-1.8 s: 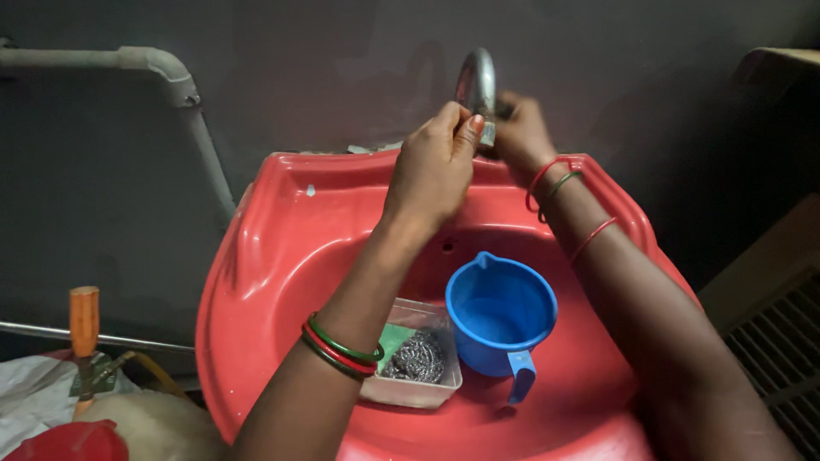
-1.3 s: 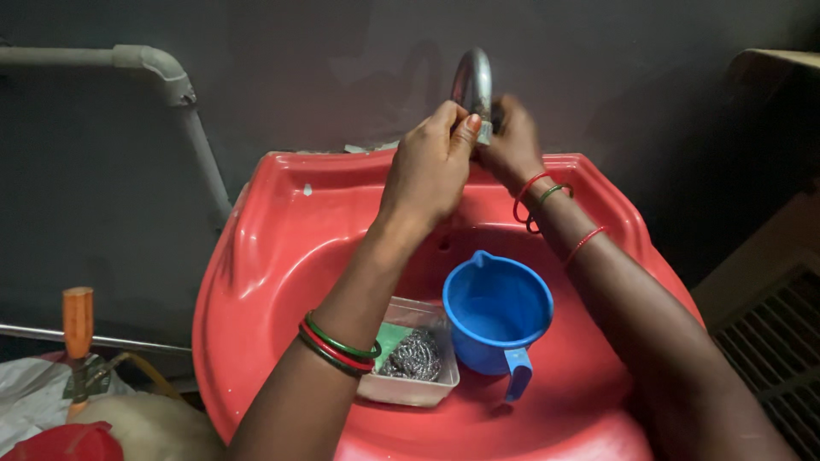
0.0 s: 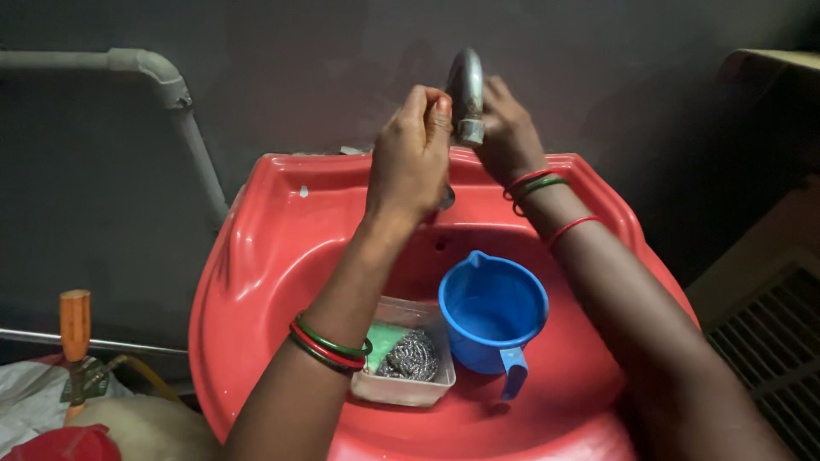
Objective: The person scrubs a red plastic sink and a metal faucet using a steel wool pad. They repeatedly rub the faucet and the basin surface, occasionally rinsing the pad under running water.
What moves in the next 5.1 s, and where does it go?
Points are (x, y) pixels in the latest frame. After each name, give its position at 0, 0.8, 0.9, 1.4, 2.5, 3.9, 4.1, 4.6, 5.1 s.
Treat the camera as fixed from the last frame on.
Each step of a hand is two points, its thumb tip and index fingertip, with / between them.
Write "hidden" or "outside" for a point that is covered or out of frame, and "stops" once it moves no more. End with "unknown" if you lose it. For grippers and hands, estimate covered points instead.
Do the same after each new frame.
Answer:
dark scouring pad: hidden (466, 168) (491, 111) (481, 97) (473, 73) (486, 108) (495, 111) (489, 97) (491, 109)
left hand: (443, 98)/(444, 108) (454, 114)/(453, 109) (453, 118)/(451, 112) (453, 117)/(456, 121) (455, 118)/(458, 122) (450, 124)/(453, 130) (455, 127)/(461, 127) stops
right hand: (459, 118)/(457, 106) (459, 167)/(450, 164) (497, 109)/(480, 101) (487, 106)/(469, 79) (487, 91)/(468, 67) (477, 131)/(466, 109) (488, 120)/(474, 99) (482, 111)/(468, 94) (499, 120)/(475, 100)

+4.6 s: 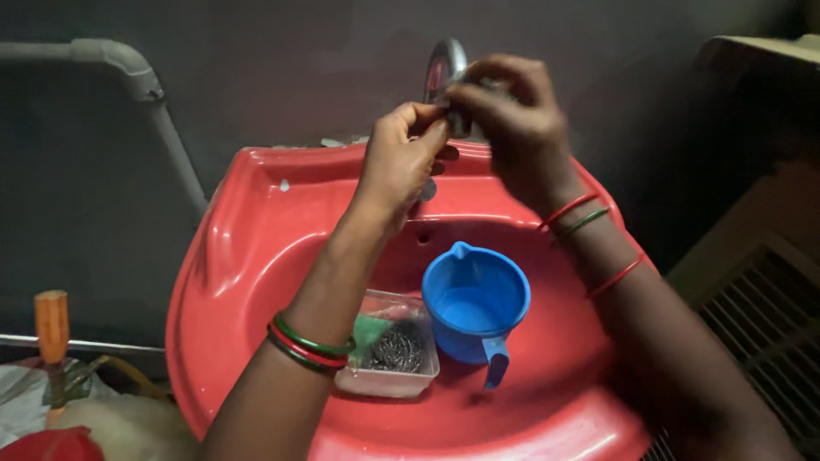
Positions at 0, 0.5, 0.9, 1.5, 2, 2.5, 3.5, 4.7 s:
dark scouring pad: (477, 95) (479, 108) (473, 76) (453, 59) (468, 50) (458, 42) (472, 62) (434, 161)
left hand: (446, 120)/(453, 120) (450, 124)/(454, 121) (464, 128)/(452, 123) (464, 126)/(450, 122) (470, 127)/(457, 126) (470, 123)/(454, 120) (471, 125)/(453, 120) (409, 218)/(425, 198)
right hand: (470, 109)/(456, 92) (487, 118)/(463, 98) (456, 105)/(449, 74) (457, 88)/(450, 55) (469, 59)/(436, 31) (453, 69)/(431, 35) (460, 60)/(448, 57) (455, 169)/(423, 157)

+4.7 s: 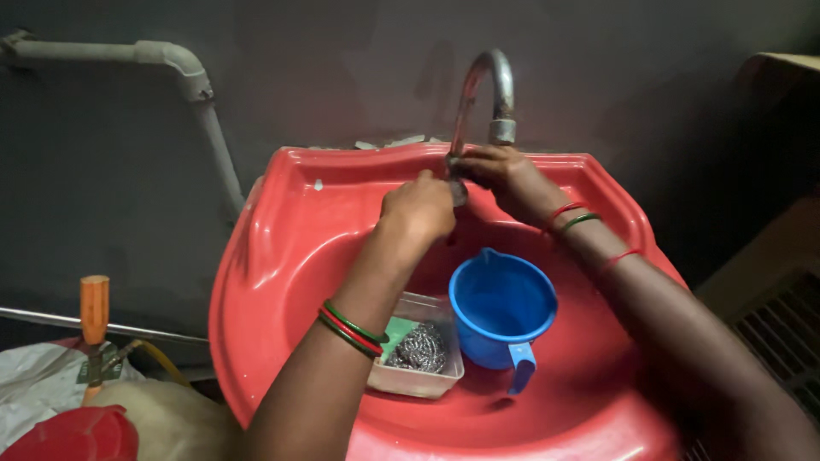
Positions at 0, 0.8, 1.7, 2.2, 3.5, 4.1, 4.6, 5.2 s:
dark scouring pad: (466, 168) (469, 194) (487, 201) (484, 202) (462, 178) (466, 189) (471, 186) (472, 172)
left hand: (439, 222)/(455, 203) (417, 220)/(416, 208) (407, 206)/(413, 201) (421, 186)/(424, 178) (453, 193)/(452, 186) (452, 188)/(431, 153) (455, 189)/(441, 161) (457, 190)/(444, 165)
right hand: (486, 176)/(456, 163) (480, 231)/(464, 218) (497, 216)/(477, 206) (490, 214)/(468, 202) (478, 194)/(449, 173) (480, 197)/(453, 172) (487, 192)/(461, 168) (486, 187)/(462, 166)

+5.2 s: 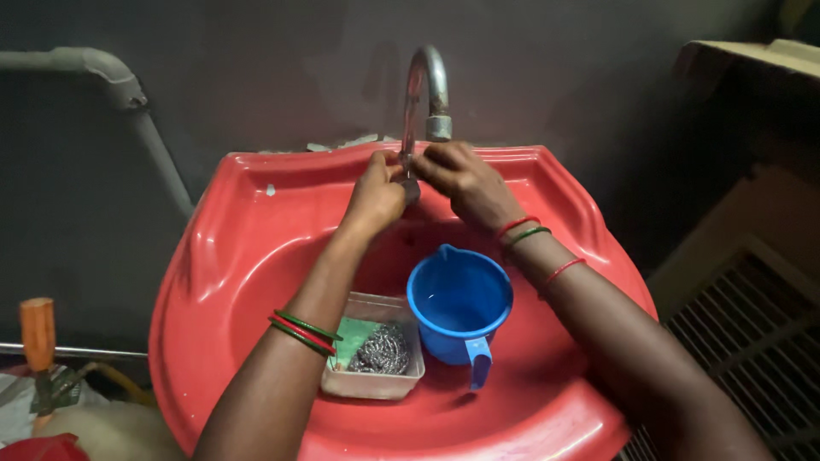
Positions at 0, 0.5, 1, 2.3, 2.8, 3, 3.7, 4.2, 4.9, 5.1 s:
dark scouring pad: (424, 166) (430, 174) (425, 163) (418, 187) (423, 185) (424, 183) (474, 125) (453, 118) (440, 64) (439, 46)
left hand: (413, 185)/(400, 161) (408, 185)/(405, 165) (410, 184)/(407, 162) (396, 169)/(398, 145) (395, 187)/(413, 146) (389, 186)/(404, 144) (393, 149)/(406, 111) (406, 149)/(426, 126) (448, 141)/(425, 115) (450, 141)/(437, 107)
right hand: (439, 181)/(413, 161) (441, 190)/(414, 174) (446, 177)/(415, 163) (422, 207)/(406, 188) (426, 211)/(412, 194) (432, 211)/(415, 196) (472, 138)/(463, 113) (440, 139)/(430, 111) (453, 93)/(430, 62) (446, 66)/(420, 29)

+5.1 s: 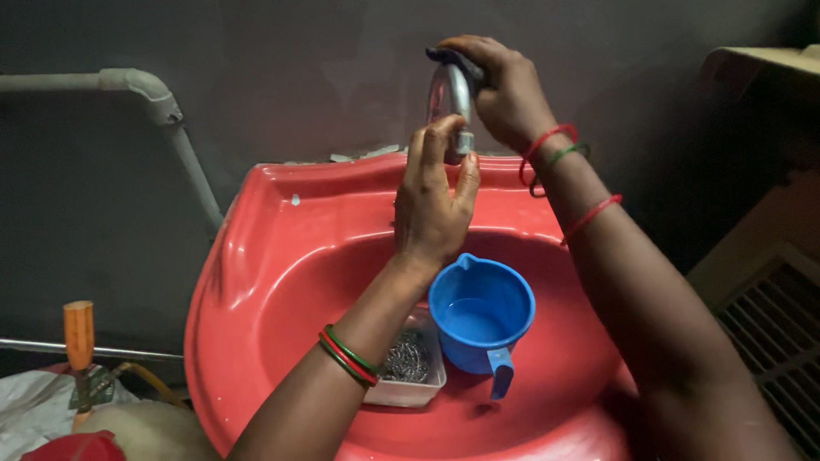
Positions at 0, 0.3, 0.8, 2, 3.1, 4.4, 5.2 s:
dark scouring pad: (459, 61) (461, 114) (451, 65) (457, 104) (460, 174) (458, 199) (544, 208)
left hand: (470, 157)/(457, 123) (469, 160)/(457, 133) (473, 158)/(459, 136) (466, 152)/(461, 133) (429, 161)/(430, 153) (430, 220)/(435, 195) (432, 221)/(435, 198)
right hand: (465, 81)/(440, 46) (461, 127)/(451, 101) (449, 98)/(438, 66) (458, 104)/(466, 85) (467, 175)/(450, 170) (457, 211)/(443, 193) (538, 224)/(554, 209)

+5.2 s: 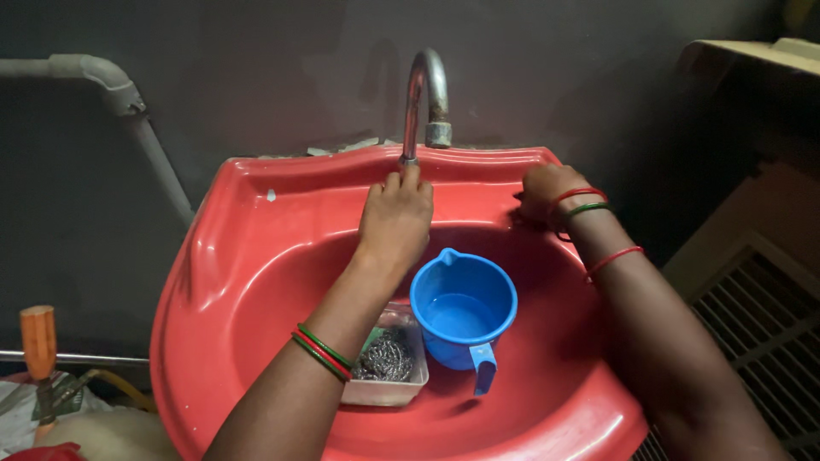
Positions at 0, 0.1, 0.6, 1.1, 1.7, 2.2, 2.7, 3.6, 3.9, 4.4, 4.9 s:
dark scouring pad: (525, 200) (513, 196) (528, 200) (463, 212) (468, 195) (437, 201) (526, 210) (519, 193) (510, 207) (489, 200) (470, 199)
left hand: (413, 214)/(416, 191) (412, 213)/(416, 190) (414, 214)/(416, 188) (408, 208)/(414, 191) (400, 200)/(408, 196) (399, 210)/(408, 196) (404, 226)/(409, 196) (406, 212)/(410, 196) stops
right hand: (519, 216)/(535, 200) (513, 203)/(509, 200) (518, 209)/(544, 205) (472, 224)/(456, 215) (458, 181)/(449, 193) (445, 211)/(421, 192) (522, 213)/(531, 211) (511, 190)/(532, 196) (499, 208)/(528, 210) (481, 207)/(512, 214) (475, 204)/(475, 202)

